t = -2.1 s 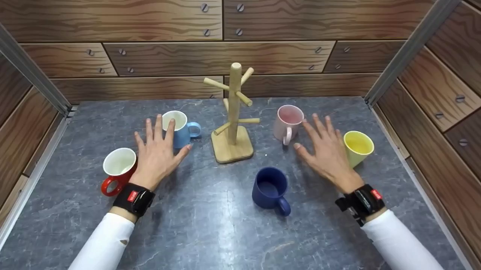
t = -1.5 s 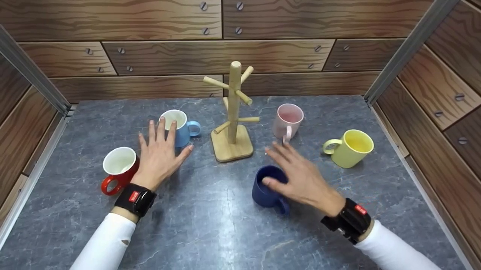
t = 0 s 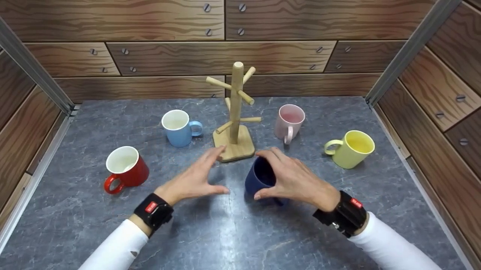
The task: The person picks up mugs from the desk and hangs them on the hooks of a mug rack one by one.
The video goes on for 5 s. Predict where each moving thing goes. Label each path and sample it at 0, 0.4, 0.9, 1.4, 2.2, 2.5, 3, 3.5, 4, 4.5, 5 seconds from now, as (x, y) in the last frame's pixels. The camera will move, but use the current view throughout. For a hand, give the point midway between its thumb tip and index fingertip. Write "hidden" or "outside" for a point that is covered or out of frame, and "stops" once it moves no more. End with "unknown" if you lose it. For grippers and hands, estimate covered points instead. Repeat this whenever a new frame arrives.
dark blue mug: (260, 180) (251, 178) (245, 174) (236, 166) (214, 158) (206, 151) (206, 144) (206, 144) (215, 142) (216, 139) (222, 141)
left hand: (235, 170) (253, 170) (253, 171) (240, 160) (216, 150) (208, 146) (206, 138) stops
right hand: (262, 177) (252, 179) (247, 175) (257, 164) (249, 157) (241, 148) (239, 139) (237, 137) (242, 133) (244, 132) (251, 132)

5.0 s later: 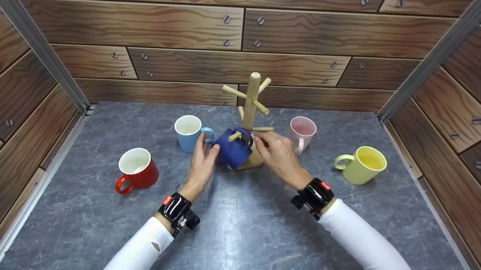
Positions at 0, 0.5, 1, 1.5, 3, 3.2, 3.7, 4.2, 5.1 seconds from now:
left hand: (218, 142) (226, 139) (239, 143) (240, 142) (221, 149) (217, 151) (213, 155) stops
right hand: (262, 142) (281, 137) (281, 137) (278, 137) (356, 150) (361, 151) (361, 156) stops

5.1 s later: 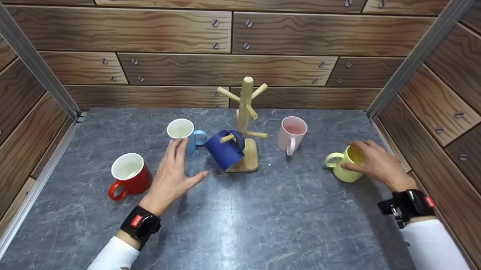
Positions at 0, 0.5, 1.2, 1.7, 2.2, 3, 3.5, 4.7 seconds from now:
yellow mug: (347, 165) (335, 162) (308, 161) (288, 163) (271, 159) (264, 144) (260, 138) (252, 131)
left hand: (205, 160) (211, 158) (233, 160) (249, 157) (268, 167) (262, 154) (259, 149) (251, 142)
right hand: (350, 156) (340, 155) (319, 151) (301, 152) (286, 148) (279, 135) (276, 128) (270, 121)

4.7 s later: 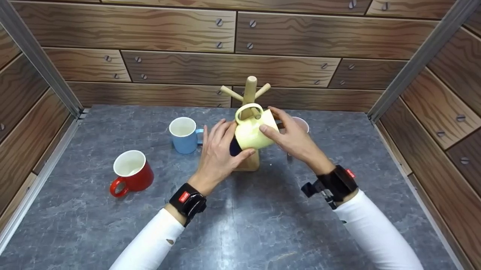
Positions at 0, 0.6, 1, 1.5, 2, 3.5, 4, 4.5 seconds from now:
yellow mug: (255, 130) (238, 132) stops
wooden mug rack: (249, 100) (249, 100) (249, 100) (249, 97) (251, 98) (256, 116) (256, 119) (257, 121)
left hand: (253, 141) (250, 126) (271, 124) (270, 122) (269, 121) (244, 115) (242, 113) (229, 111)
right hand: (272, 121) (287, 101) (281, 93) (275, 91) (277, 94) (288, 118) (286, 124) (295, 119)

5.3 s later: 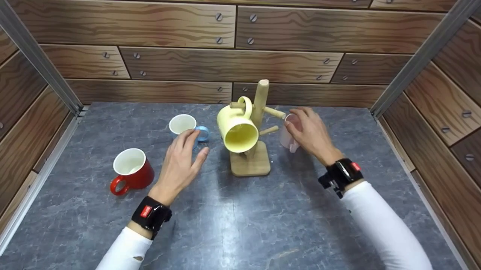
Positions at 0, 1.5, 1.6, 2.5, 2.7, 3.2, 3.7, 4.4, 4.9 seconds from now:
pink mug: (289, 136) (289, 137) (289, 137) (293, 153) (291, 158) (281, 171) (269, 174) (263, 178) (260, 175)
left hand: (212, 144) (209, 150) (209, 150) (225, 160) (232, 166) (253, 177) (261, 182) (261, 184) (255, 182)
right hand: (294, 122) (290, 127) (290, 128) (301, 138) (300, 142) (290, 155) (280, 159) (275, 162) (275, 161)

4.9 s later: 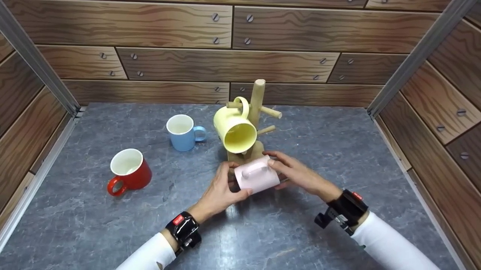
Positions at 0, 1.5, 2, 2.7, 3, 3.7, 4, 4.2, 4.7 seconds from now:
pink mug: (257, 175) (251, 168) (251, 166) stops
left hand: (252, 182) (244, 170) (244, 165) (242, 165) (239, 164) (226, 156) (222, 141) (219, 125) (234, 110)
right hand: (272, 160) (267, 155) (266, 153) (268, 154) (271, 153) (285, 146) (290, 137) (288, 132) (281, 129)

